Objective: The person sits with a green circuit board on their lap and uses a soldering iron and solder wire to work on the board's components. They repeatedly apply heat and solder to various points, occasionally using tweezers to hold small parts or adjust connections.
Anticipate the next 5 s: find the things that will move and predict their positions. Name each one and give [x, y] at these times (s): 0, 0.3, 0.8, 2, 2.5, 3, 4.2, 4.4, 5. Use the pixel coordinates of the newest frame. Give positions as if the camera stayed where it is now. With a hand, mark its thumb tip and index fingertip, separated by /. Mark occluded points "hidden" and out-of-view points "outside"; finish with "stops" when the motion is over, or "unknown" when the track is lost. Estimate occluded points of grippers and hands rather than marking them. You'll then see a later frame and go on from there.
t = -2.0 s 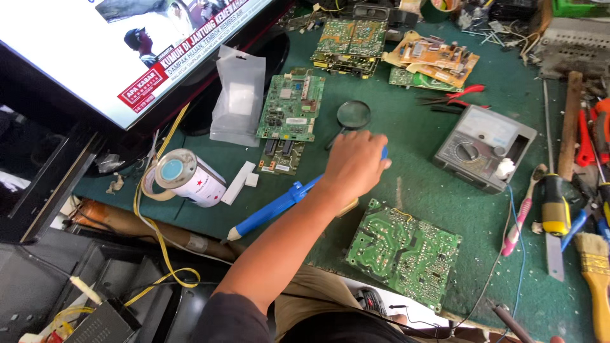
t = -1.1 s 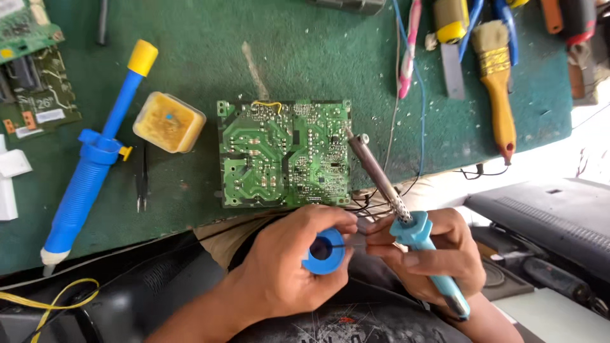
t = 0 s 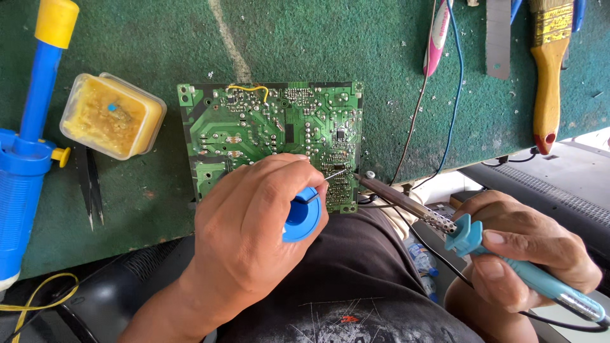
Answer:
soldering iron with light blue handle: [465, 235] [463, 234] [461, 232] [459, 232] [498, 236] [505, 238] [512, 224] [502, 228] [457, 197]
blue spool of solder wire: [299, 214] [301, 215] [302, 213] [302, 213] [250, 191] [174, 4] [177, 7] stops
black tweezers: [90, 186] [90, 186] [90, 186] [90, 186] [90, 186] hidden hidden outside [180, 173]
left hand: [311, 176]/[314, 178] [311, 177]/[314, 177] [311, 176]/[315, 176] [314, 176]/[318, 174] [298, 165]/[263, 149] [204, 33]/outside [36, 249]/[28, 233] [35, 308]/[39, 272] [255, 222]/[297, 207]
right hand: [489, 258]/[495, 242] [486, 259]/[494, 241] [484, 254]/[492, 238] [481, 254]/[491, 238] [527, 262]/[531, 246] [536, 262]/[544, 250] [535, 248]/[538, 230] [534, 248]/[536, 236] [492, 212]/[488, 202]

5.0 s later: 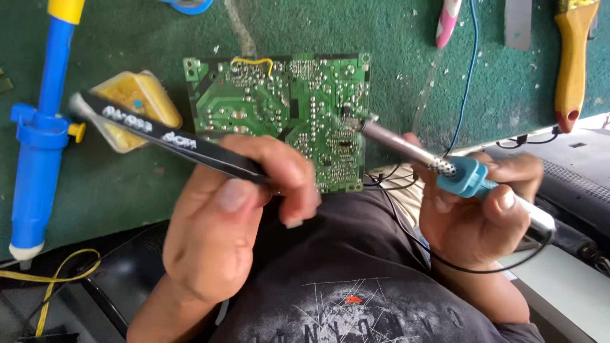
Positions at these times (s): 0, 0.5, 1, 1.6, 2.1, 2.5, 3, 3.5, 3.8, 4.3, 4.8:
soldering iron with light blue handle: [464, 177] [502, 170] [495, 186] [482, 200] [472, 204] stops
black tweezers: [176, 143] [289, 188] [294, 163] [300, 165] stops
left hand: [246, 190]/[292, 179] [323, 166]/[328, 145] [335, 159]/[326, 140] [334, 158]/[329, 141] [333, 158]/[329, 143] [333, 159]/[330, 142] [333, 158]/[330, 142] [335, 158]/[331, 141] [333, 156]/[330, 141] [333, 158]/[330, 142] [326, 159]/[332, 143]
right hand: [500, 193]/[496, 183] [536, 190]/[539, 180] [526, 208]/[526, 196] [515, 217]/[519, 209] [496, 231]/[491, 211] [494, 225]/[495, 209] [502, 222]/[500, 209] stops

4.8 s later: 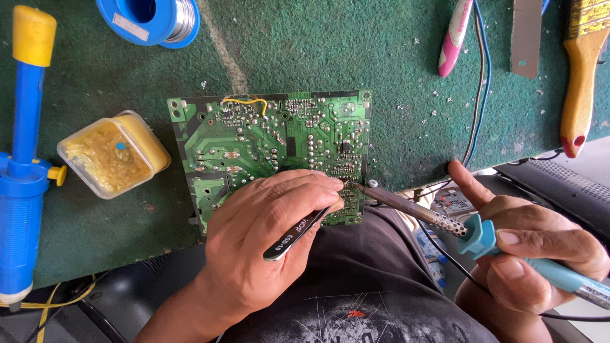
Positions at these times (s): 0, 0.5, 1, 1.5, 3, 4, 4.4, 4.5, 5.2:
green circuit board with yellow jumper wire: [273, 160] [273, 160] [273, 160] [273, 160] [273, 160] [273, 160] [277, 162] [283, 146] [234, 181]
soldering iron with light blue handle: [477, 236] [484, 238] [494, 233] [498, 233] [513, 242] [461, 143] [464, 217] [473, 198] [401, 202]
black tweezers: [300, 228] [301, 227] [301, 228] [300, 227] [300, 213] [175, 245] [204, 276] [281, 312] outside
left hand: [325, 208]/[330, 194] [325, 209]/[332, 193] [330, 208]/[330, 194] [328, 210]/[331, 195] [334, 206]/[328, 194] [249, 261]/[175, 237] [243, 260]/[203, 279] [298, 284]/[266, 278] [193, 318]/[164, 312]
right hand: [505, 260]/[505, 249] [516, 262]/[518, 253] [526, 256]/[526, 245] [532, 255]/[530, 246] [547, 268]/[549, 258] [549, 192]/[509, 152] [517, 269]/[493, 234] [483, 232]/[480, 224] [353, 242]/[418, 232]

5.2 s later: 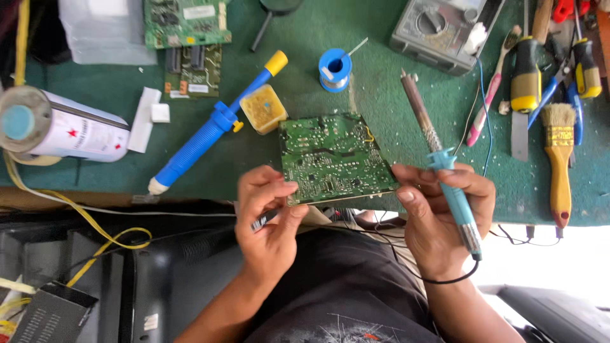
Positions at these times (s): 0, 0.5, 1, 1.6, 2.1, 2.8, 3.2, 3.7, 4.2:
green circuit board with yellow jumper wire: [335, 160] [378, 169] [390, 148] [400, 137] [403, 135] [408, 135] [409, 134] stops
soldering iron with light blue handle: [442, 164] [541, 206] [572, 223] [578, 224] [577, 217] [571, 212] stops
black tweezers: [267, 218] [277, 239] [280, 276] [283, 275] [286, 271] [291, 271] [292, 267] [293, 266] [294, 273]
left hand: [302, 205]/[294, 191] [323, 235]/[316, 210] [344, 261]/[336, 235] [344, 253]/[335, 234] [349, 251]/[340, 230] [352, 247]/[344, 227] [351, 244]/[345, 224] [353, 244]/[345, 222] [354, 247]/[348, 227]
right hand: [408, 192]/[449, 183] [470, 236]/[549, 235] [475, 244]/[577, 258] [472, 239]/[581, 262] [470, 235]/[581, 258] [471, 232]/[574, 248] stops

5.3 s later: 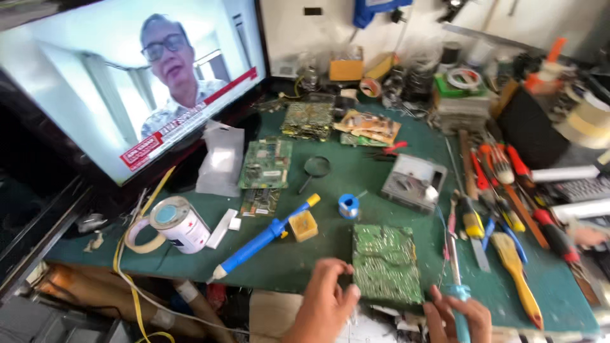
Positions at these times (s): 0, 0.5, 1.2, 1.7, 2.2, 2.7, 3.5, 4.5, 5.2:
green circuit board with yellow jumper wire: [386, 264] [386, 259] [390, 248] [395, 235] [397, 233] [399, 250] [392, 256] stops
soldering iron with light blue handle: [457, 292] [482, 317] [510, 329] [522, 331] [526, 336] [502, 318] [480, 334] [452, 338] [452, 341]
left hand: [350, 285]/[349, 273] [327, 252]/[328, 240] [384, 274]/[383, 268] [390, 249]/[388, 243] [392, 240]/[390, 236] [409, 278]/[399, 269] [383, 282]/[388, 284] [383, 289]/[385, 287] [382, 287]/[386, 286]
right hand: [429, 304]/[452, 302] [480, 337]/[477, 325] outside outside outside [522, 342]/[525, 331] outside outside/[468, 337] outside/[465, 338]

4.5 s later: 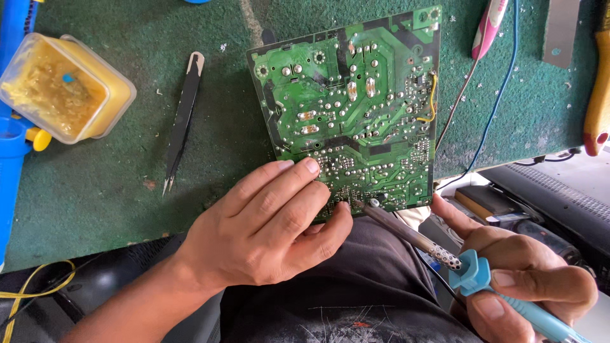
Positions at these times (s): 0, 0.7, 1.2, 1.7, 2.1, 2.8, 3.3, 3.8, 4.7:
green circuit board with yellow jumper wire: [351, 119] [351, 119] [351, 119] [351, 119] [351, 119] [351, 119] [339, 105] [342, 94] [350, 131]
soldering iron with light blue handle: [470, 272] [467, 274] [467, 275] [469, 275] [476, 273] [497, 268] [542, 213] [561, 229] [543, 243]
left hand: [341, 211]/[346, 210] [339, 209]/[348, 211] [341, 211]/[348, 209] [342, 210]/[348, 209] [342, 211]/[350, 210] [342, 220]/[353, 215] [376, 220]/[354, 209] [376, 179]/[372, 174] [373, 152]/[358, 73]
right hand: [490, 299]/[509, 290] [486, 301]/[502, 291] [486, 301]/[502, 294] [487, 300]/[505, 294] [494, 298]/[515, 293] [521, 299]/[548, 290] [562, 231]/[581, 233] [586, 255]/[603, 248] [567, 267]/[586, 257]

